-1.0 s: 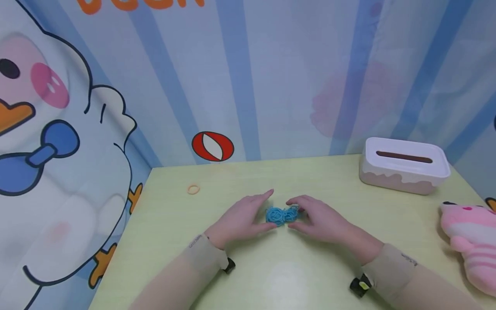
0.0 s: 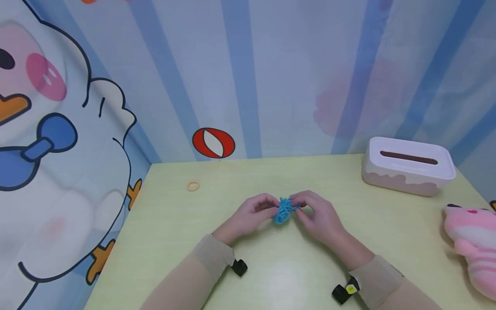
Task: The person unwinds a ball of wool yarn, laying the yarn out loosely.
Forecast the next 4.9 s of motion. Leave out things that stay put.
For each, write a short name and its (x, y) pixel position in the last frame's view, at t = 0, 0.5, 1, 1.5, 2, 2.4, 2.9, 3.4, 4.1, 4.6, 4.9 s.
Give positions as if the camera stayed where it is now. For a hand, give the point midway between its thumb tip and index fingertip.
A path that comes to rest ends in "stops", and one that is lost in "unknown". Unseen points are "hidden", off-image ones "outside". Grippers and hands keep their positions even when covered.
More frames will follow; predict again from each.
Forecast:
blue wool yarn ball: (284, 211) (282, 200) (282, 200) (278, 208) (268, 208) (264, 208) (262, 204) (259, 203) (256, 202) stops
left hand: (277, 204) (274, 201) (273, 195) (281, 198) (276, 201) (276, 199) (271, 195) (270, 194) (266, 195) (263, 192) (259, 190)
right hand: (289, 203) (284, 202) (284, 201) (283, 204) (285, 206) (290, 204) (296, 202) (302, 201) (315, 197) (318, 195) (324, 194)

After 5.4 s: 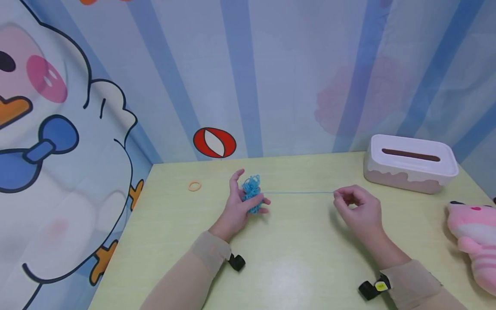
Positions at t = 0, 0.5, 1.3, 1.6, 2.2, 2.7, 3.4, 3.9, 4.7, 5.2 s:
blue wool yarn ball: (252, 195) (254, 196) (255, 196) (261, 201) (262, 201) (257, 200) (256, 200) (257, 199) (249, 193) (245, 192)
left hand: (255, 180) (259, 184) (261, 183) (268, 189) (270, 190) (265, 187) (266, 185) (265, 187) (262, 187) (253, 182)
right hand: (327, 191) (331, 190) (337, 191) (326, 200) (275, 199) (282, 201) (293, 202) (303, 200) (321, 196) (348, 189)

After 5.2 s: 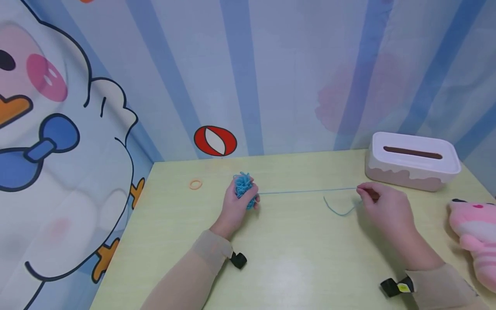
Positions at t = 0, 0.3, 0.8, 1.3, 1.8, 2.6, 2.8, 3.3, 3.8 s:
blue wool yarn ball: (246, 190) (247, 191) (255, 196) (255, 196) (253, 196) (251, 195) (252, 196) (246, 192) (246, 192)
left hand: (254, 180) (256, 181) (265, 186) (262, 184) (262, 185) (262, 186) (263, 188) (255, 183) (256, 180)
right hand: (349, 188) (353, 194) (302, 190) (272, 200) (291, 195) (325, 189) (332, 187) (351, 184) (350, 193)

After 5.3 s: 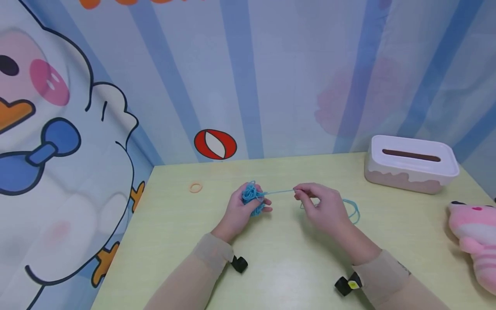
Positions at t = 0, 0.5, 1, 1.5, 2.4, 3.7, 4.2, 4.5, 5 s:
blue wool yarn ball: (253, 198) (248, 193) (247, 193) (243, 192) (249, 197) (244, 195) stops
left hand: (262, 190) (257, 183) (255, 184) (251, 181) (254, 177) (252, 184) stops
right hand: (291, 188) (317, 188) (338, 188) (352, 191) (271, 192) (318, 190) (344, 189) (355, 192) (325, 187)

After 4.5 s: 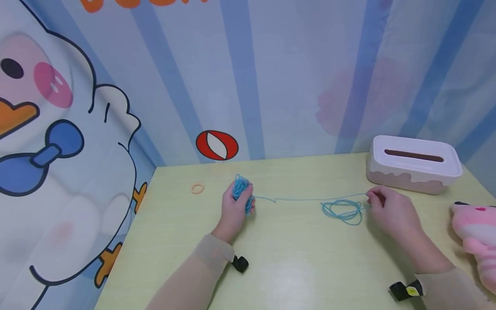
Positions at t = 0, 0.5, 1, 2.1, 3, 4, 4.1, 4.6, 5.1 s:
right hand: (357, 192) (327, 188) (263, 196) (297, 194) (330, 189) (351, 197) (350, 198) (292, 189) (263, 194)

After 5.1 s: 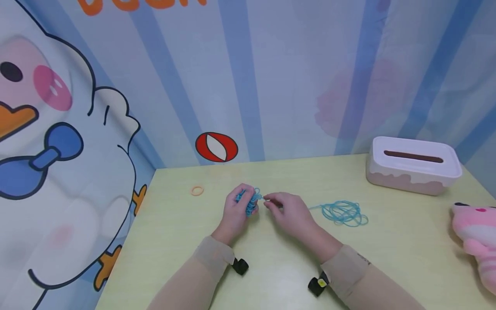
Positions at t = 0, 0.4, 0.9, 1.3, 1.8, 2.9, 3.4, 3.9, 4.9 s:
right hand: (263, 196) (272, 194) (295, 191) (314, 190) (338, 189) (339, 194) (267, 196) (277, 196) (341, 189)

